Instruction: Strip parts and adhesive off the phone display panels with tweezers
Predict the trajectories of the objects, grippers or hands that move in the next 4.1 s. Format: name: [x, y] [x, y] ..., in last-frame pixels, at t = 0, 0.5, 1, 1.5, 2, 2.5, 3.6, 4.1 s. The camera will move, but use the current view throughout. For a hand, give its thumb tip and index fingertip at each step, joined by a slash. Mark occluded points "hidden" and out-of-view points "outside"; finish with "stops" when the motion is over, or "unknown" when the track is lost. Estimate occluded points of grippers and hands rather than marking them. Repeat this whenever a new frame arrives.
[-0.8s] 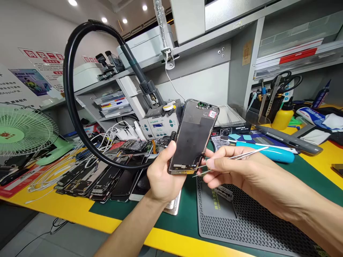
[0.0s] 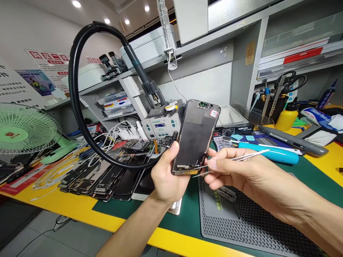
black phone display panel: [196, 137] [196, 138] [197, 139] [199, 140] [201, 141] stops
left hand: [175, 139]/[208, 140] [179, 140]/[206, 141] [181, 141]/[208, 142] [183, 142]/[210, 148] [187, 146]/[211, 148] [189, 148]/[213, 144] [191, 149]/[213, 147] [190, 147]/[212, 144]
right hand: [208, 162]/[217, 172] [207, 162]/[214, 173] [206, 164]/[213, 174] [205, 164]/[211, 176] [205, 165]/[211, 177] [204, 165]/[209, 176] [204, 167]/[209, 178] [204, 167]/[208, 178]

